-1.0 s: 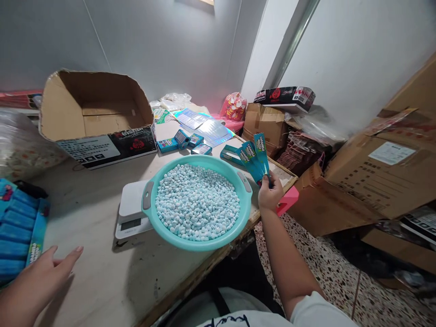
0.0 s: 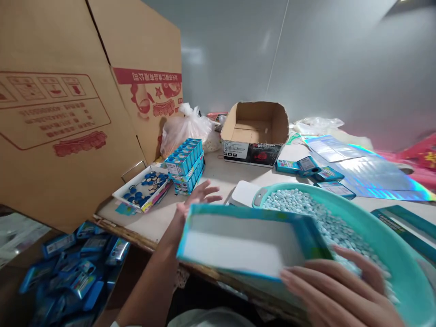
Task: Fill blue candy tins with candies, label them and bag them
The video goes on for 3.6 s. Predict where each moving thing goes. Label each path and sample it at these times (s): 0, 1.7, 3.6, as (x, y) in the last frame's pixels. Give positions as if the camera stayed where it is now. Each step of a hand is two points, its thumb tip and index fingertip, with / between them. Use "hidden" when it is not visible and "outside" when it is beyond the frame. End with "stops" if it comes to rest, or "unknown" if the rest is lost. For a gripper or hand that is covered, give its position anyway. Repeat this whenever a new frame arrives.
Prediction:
stack of teal cardboard display trays: (252, 243) (186, 206) (182, 206)
left hand: (180, 200)/(211, 183) (142, 200)/(149, 200) (218, 231)/(219, 230)
right hand: (302, 292)/(282, 280) (213, 256)/(207, 264) outside

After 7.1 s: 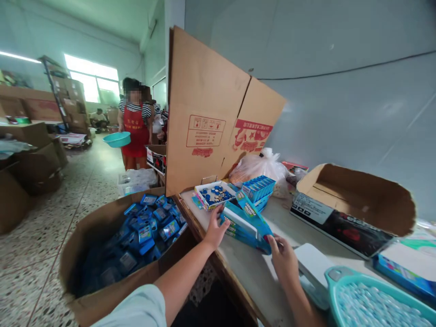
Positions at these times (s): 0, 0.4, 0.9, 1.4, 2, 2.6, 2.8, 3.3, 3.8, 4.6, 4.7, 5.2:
left hand: (227, 222)/(222, 208) (229, 221)/(221, 207) (231, 215)/(227, 204) (230, 212)/(224, 205) (236, 217)/(225, 207) stops
right hand: (267, 238)/(269, 243) (265, 239)/(266, 242) (267, 237)/(267, 237) (268, 240)/(265, 238) (265, 238)/(266, 236) (269, 238)/(262, 238) (268, 238)/(261, 239) (267, 238)/(262, 236) (260, 244)/(255, 233) (258, 246)/(253, 241) stops

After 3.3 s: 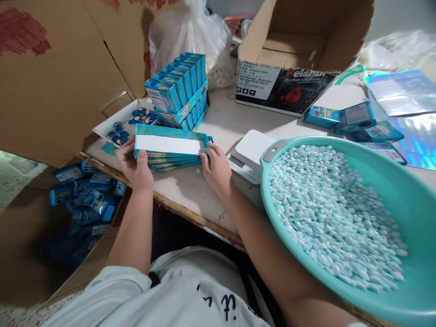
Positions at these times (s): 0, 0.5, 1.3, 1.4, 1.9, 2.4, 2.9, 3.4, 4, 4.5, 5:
right hand: (202, 154)/(199, 152) (194, 165)/(186, 156) (195, 167)/(189, 165) (195, 166)/(189, 164) (196, 169)/(188, 167) stops

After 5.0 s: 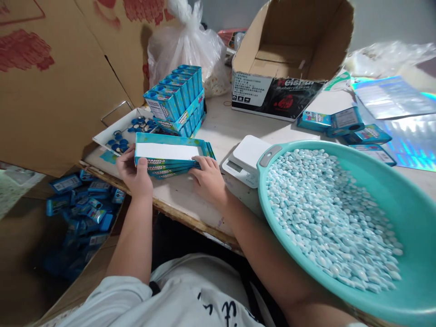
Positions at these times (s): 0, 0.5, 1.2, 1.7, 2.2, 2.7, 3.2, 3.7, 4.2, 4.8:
right hand: (195, 177)/(189, 175) (195, 177)/(188, 173) (196, 176)/(188, 172) (196, 176)/(187, 172) (196, 176)/(186, 171) (197, 177)/(186, 170) (197, 176)/(186, 167) (197, 176)/(186, 167) (197, 176)/(185, 164) (197, 176)/(184, 164)

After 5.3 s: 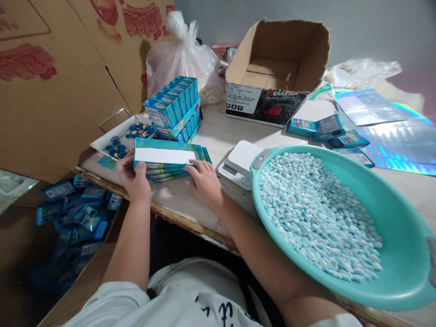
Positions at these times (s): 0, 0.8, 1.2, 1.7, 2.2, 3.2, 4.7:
right hand: (195, 179)/(183, 168) (191, 181)/(186, 180) (192, 181)/(185, 179) (192, 180)/(184, 178) (192, 179)/(183, 176) (192, 180)/(182, 174) (193, 179)/(181, 168)

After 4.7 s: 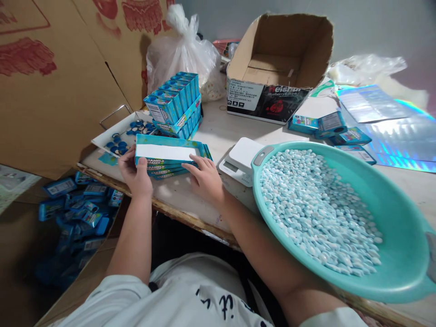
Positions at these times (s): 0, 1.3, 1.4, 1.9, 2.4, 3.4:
left hand: (144, 160)/(134, 154) (143, 159)/(134, 154) (143, 159)/(134, 154) (144, 160)/(134, 153) (144, 159)/(135, 154) (127, 162)/(136, 157)
right hand: (194, 175)/(182, 165) (193, 175)/(188, 176) (193, 175)/(188, 176) (192, 175)/(188, 176) (192, 174)/(187, 175) (184, 178)/(186, 171)

